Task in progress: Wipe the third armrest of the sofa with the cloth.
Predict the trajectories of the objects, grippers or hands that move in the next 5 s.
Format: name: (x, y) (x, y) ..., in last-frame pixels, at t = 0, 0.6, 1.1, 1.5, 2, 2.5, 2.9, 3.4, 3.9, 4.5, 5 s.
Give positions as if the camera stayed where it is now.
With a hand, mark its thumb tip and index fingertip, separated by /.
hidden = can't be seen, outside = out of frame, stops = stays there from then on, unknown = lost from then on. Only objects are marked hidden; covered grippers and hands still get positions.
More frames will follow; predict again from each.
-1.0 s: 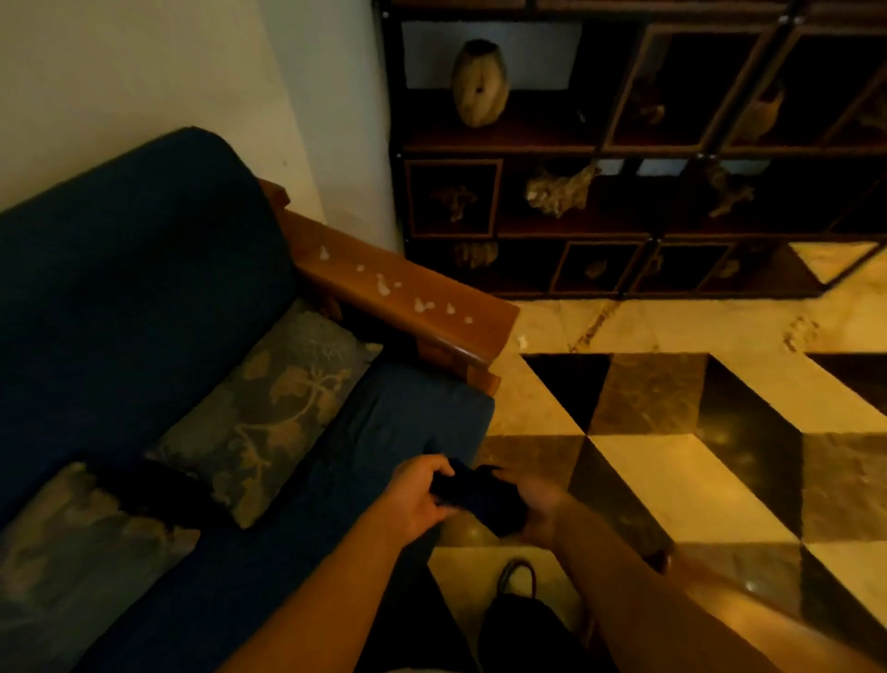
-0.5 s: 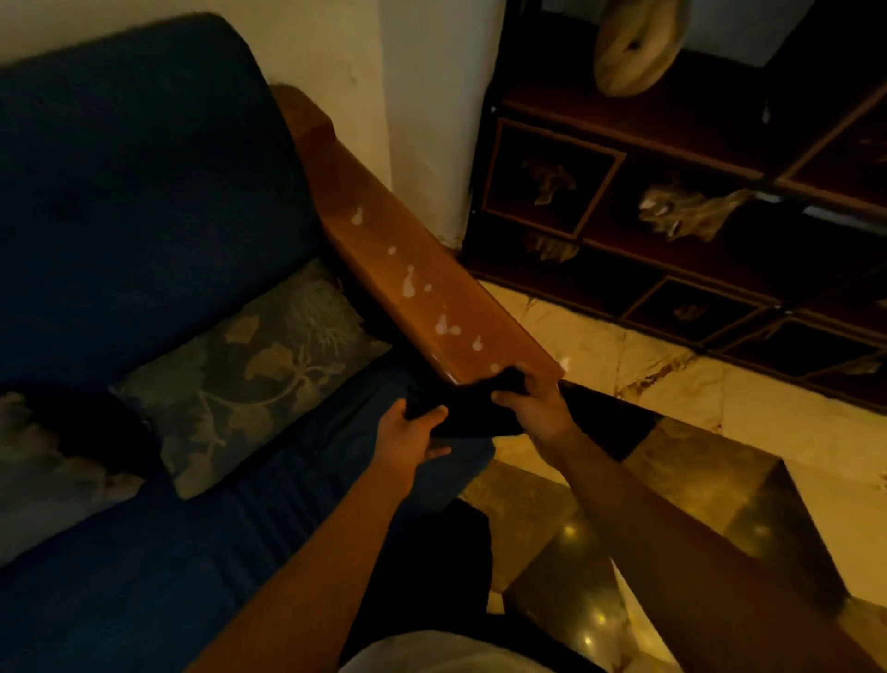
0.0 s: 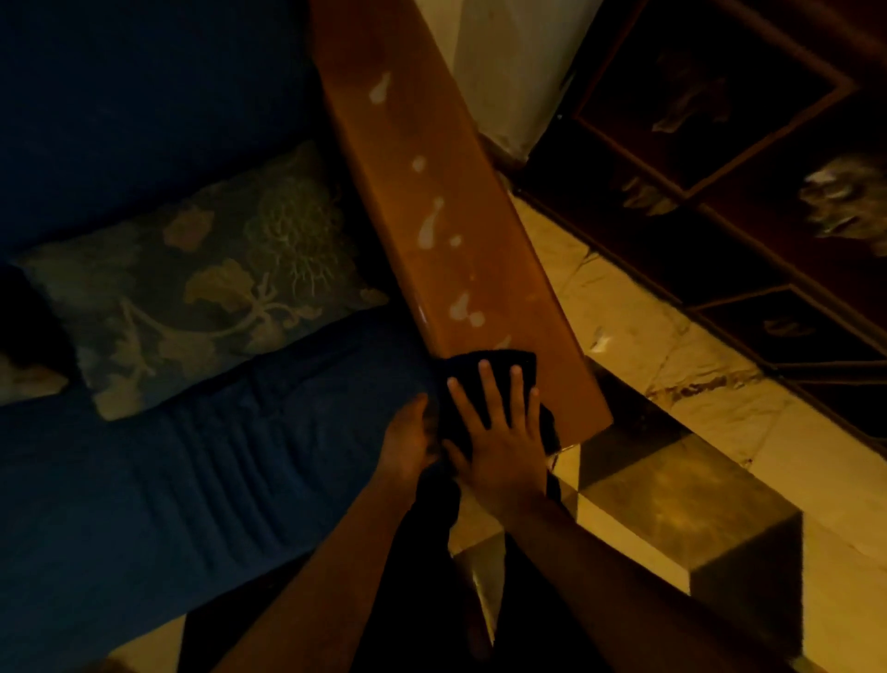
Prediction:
dark blue cloth: (492, 398) (537, 317) (521, 317) (528, 325) (397, 146) (370, 138) (353, 90) outside (416, 62) (460, 238) (483, 410)
left hand: (425, 396)/(444, 409) (412, 352)/(448, 360) (396, 375)/(441, 386) (370, 353)/(416, 359) (321, 241)/(353, 251) (303, 195)/(325, 210) (329, 137)/(339, 158) (331, 132)/(359, 147) (357, 217)/(389, 244) (434, 405)/(474, 422) (493, 509)/(512, 472)
right hand: (450, 439)/(458, 379) (539, 334)/(557, 299) (505, 332)/(539, 267) (510, 348)/(514, 299) (364, 180)/(373, 123) (349, 187)/(329, 144) (333, 114)/(321, 90) (385, 2)/outside (403, 52)/(429, 60) (449, 260)/(434, 203) (492, 434)/(446, 409)

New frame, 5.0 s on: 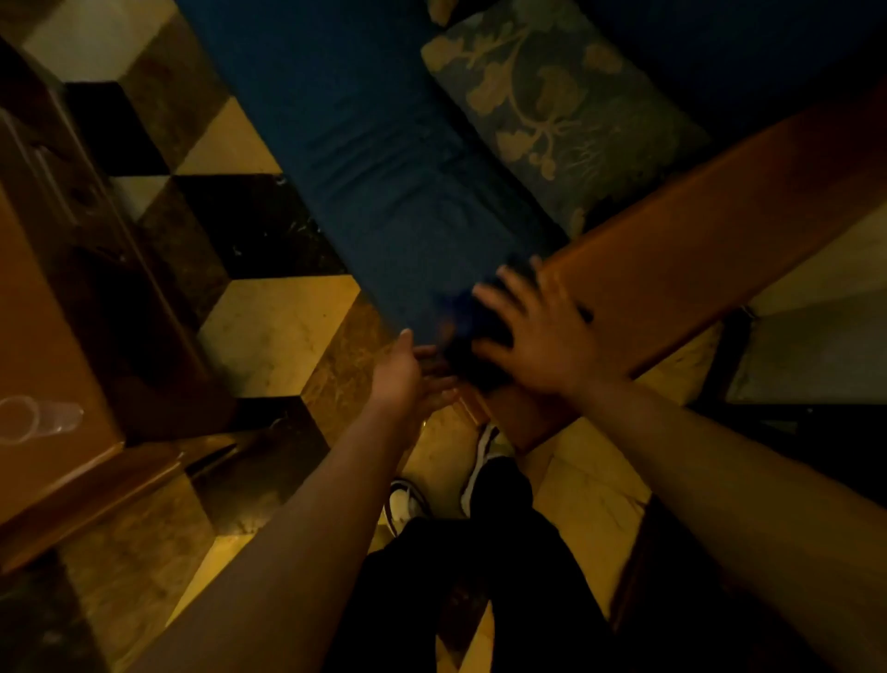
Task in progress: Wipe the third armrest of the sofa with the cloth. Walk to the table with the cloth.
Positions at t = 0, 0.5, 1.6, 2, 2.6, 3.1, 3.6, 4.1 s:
dark blue cloth: (499, 323) (522, 444) outside outside outside outside outside outside
left hand: (409, 334)/(443, 356) (463, 438)/(487, 454) outside outside unknown
right hand: (479, 331)/(491, 290) (566, 471)/(504, 442) outside outside outside unknown

